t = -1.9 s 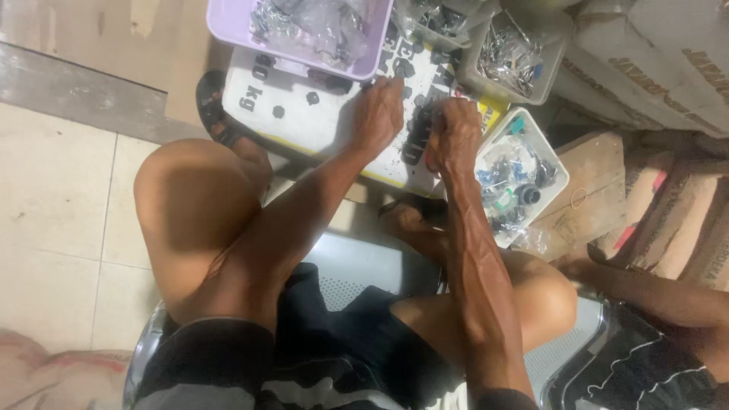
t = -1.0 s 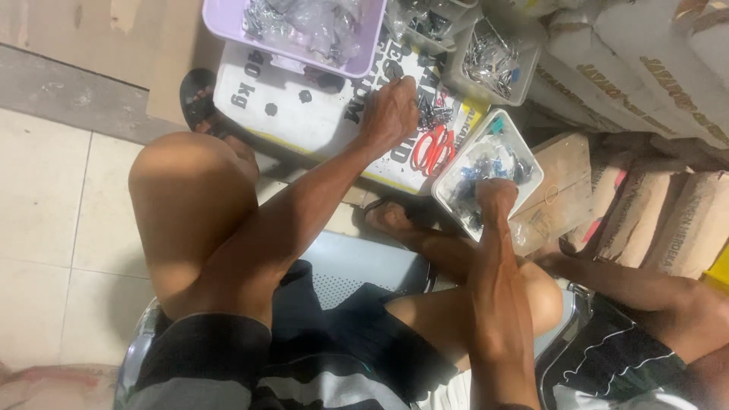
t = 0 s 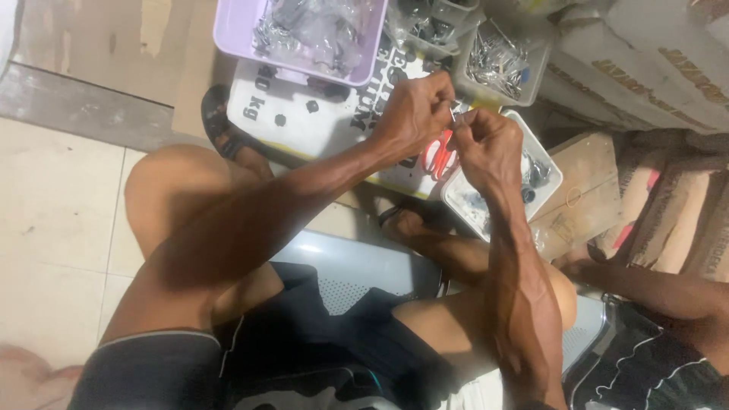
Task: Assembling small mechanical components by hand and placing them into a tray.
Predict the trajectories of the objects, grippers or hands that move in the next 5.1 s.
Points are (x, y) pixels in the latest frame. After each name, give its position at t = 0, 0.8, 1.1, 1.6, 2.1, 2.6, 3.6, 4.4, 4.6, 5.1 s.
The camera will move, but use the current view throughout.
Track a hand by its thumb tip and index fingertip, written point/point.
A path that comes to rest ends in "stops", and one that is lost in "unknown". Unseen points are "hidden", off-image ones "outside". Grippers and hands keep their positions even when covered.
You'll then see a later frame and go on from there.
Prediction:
small metal screw with washer: (453, 116) (440, 85) (447, 88) hidden hidden hidden hidden hidden hidden hidden
small metal screw with washer: hidden hidden hidden hidden hidden (433, 115) (424, 97) (431, 96) (429, 101) (434, 107)
left hand: (445, 100)/(448, 110) (434, 73)/(434, 84) (440, 76)/(445, 89) (386, 138)/(385, 134) (379, 161)/(377, 159) (399, 150)/(396, 147) (418, 106)/(420, 122) (411, 99)/(419, 116) (425, 103)/(426, 88) (415, 107)/(419, 111)
right hand: (467, 130)/(456, 137) (442, 93)/(440, 92) (441, 99)/(442, 76) (422, 123)/(422, 112) (453, 107)/(450, 99) (433, 121)/(434, 113) (431, 89)/(427, 94) (438, 94)/(440, 98) (435, 98)/(438, 98) (447, 106)/(444, 108)

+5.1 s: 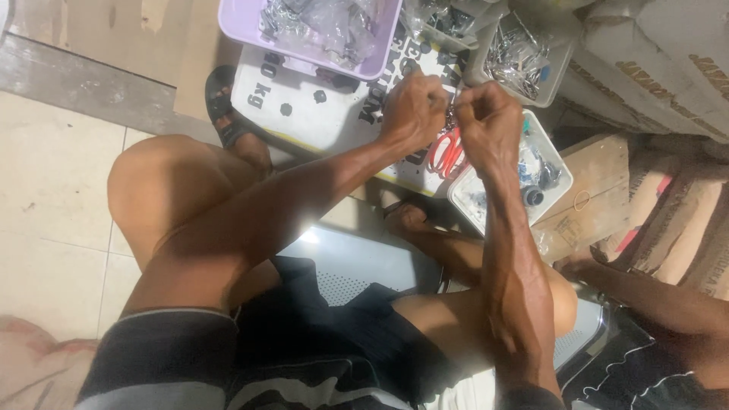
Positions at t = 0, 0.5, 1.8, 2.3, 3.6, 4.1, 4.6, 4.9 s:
small metal screw with washer: hidden hidden hidden hidden hidden (461, 116) (469, 94) (465, 106)
left hand: (432, 100)/(435, 105) (399, 115)/(401, 115) (437, 102)/(432, 121) (442, 91)/(440, 102) (427, 106)/(428, 102) (434, 106)/(437, 104) (459, 102)/(453, 110) (458, 103)/(455, 106)
right hand: (468, 103)/(464, 105) (499, 165)/(512, 167) (481, 104)/(481, 103) (465, 98)/(459, 103) (484, 137)/(485, 133) (465, 121)/(466, 117) (479, 108)/(476, 100) (467, 113)/(463, 106)

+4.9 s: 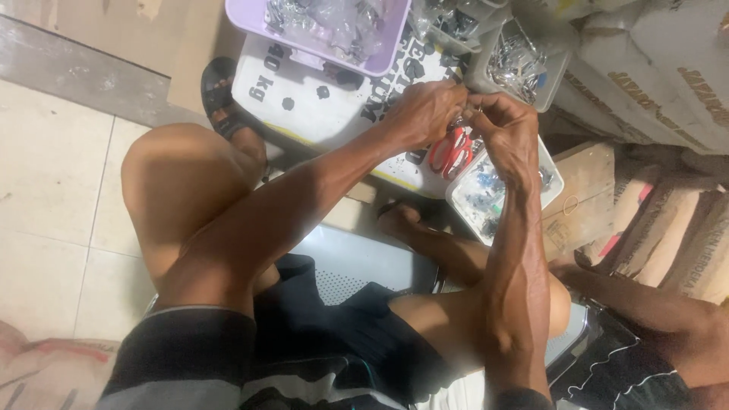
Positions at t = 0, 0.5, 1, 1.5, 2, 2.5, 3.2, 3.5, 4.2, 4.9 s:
small metal screw with washer: (469, 106) (475, 106) (520, 162) hidden hidden hidden hidden hidden hidden hidden
small metal screw with washer: hidden hidden hidden (459, 115) (459, 112) (465, 102) (475, 101) (475, 100) (478, 106) (478, 140)
left hand: (460, 103)/(458, 106) (472, 94)/(466, 104) (419, 89)/(428, 104) (430, 99)/(428, 104) (439, 107)/(439, 112) (456, 112)/(449, 114) (467, 96)/(468, 95) (464, 97)/(464, 100) (475, 94)/(475, 86) (473, 129)/(476, 114)
right hand: (472, 113)/(469, 105) (471, 104)/(481, 108) (501, 165)/(510, 168) (464, 119)/(463, 106) (470, 113)/(470, 112) (471, 98)/(469, 103) (483, 100)/(485, 97) (481, 106)/(482, 103) (474, 107)/(478, 102) (480, 147)/(485, 146)

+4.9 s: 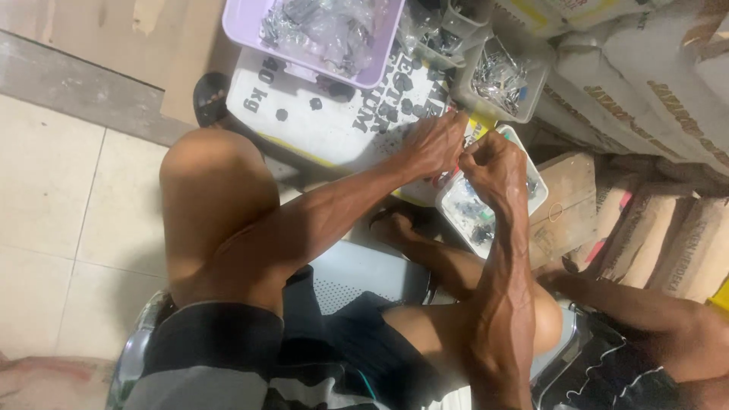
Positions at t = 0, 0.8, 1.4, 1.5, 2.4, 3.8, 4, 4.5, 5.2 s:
small metal screw with washer: hidden hidden hidden hidden hidden hidden hidden (459, 112) (486, 119)
left hand: (458, 141)/(461, 127) (477, 93)/(476, 107) (453, 126)/(446, 118) (452, 111)/(451, 98) (462, 132)/(458, 139) (440, 82)/(444, 103) (451, 100)/(443, 108) (450, 101)/(445, 103) (472, 110)/(463, 119)
right hand: (465, 157)/(469, 156) (479, 146)/(474, 145) (416, 109)/(417, 110) (420, 105)/(420, 106) (469, 129)/(473, 125) (466, 131)/(468, 125) (431, 130)/(446, 114) (438, 113)/(440, 116) (489, 129)/(484, 124)

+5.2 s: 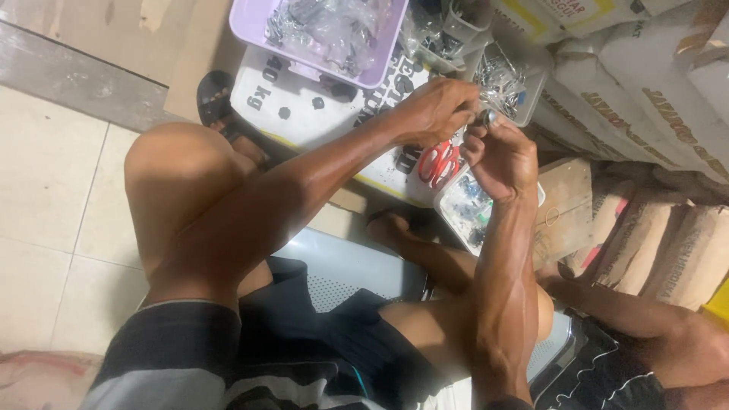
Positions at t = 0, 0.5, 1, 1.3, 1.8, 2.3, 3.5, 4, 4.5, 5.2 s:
left hand: (473, 110)/(464, 118) (456, 109)/(462, 110) (469, 102)/(470, 102) (457, 117)/(465, 111) (454, 81)/(459, 90) (444, 86)/(445, 100) (443, 128)/(444, 129) (473, 112)/(477, 123) (423, 96)/(431, 115) (433, 105)/(438, 103)
right hand: (490, 127)/(485, 122) (476, 122)/(479, 118) (473, 118)/(475, 114) (487, 145)/(484, 144) (482, 164)/(480, 166) (441, 133)/(441, 148) (456, 127)/(460, 125) (475, 140)/(479, 146) (477, 167)/(482, 164) (432, 143)/(430, 135)

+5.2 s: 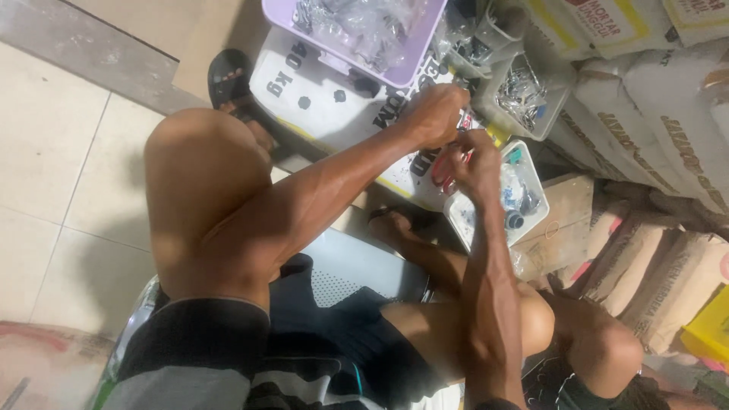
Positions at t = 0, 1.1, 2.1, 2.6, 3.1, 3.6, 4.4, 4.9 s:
small metal screw with washer: hidden hidden hidden hidden hidden (484, 131) (492, 117) (509, 126)
left hand: (457, 112)/(461, 110) (489, 119)/(481, 120) (479, 127)/(484, 124) (476, 104)/(477, 119) (478, 121)/(520, 127) (476, 125)/(473, 120) (476, 109)/(472, 126) (506, 125)/(497, 131)
right hand: (450, 150)/(449, 142) (493, 129)/(494, 136) (492, 158)/(496, 159) (498, 183)/(494, 181) (448, 161)/(446, 174) (468, 136)/(476, 144) (501, 129)/(496, 133) (511, 132)/(509, 128)

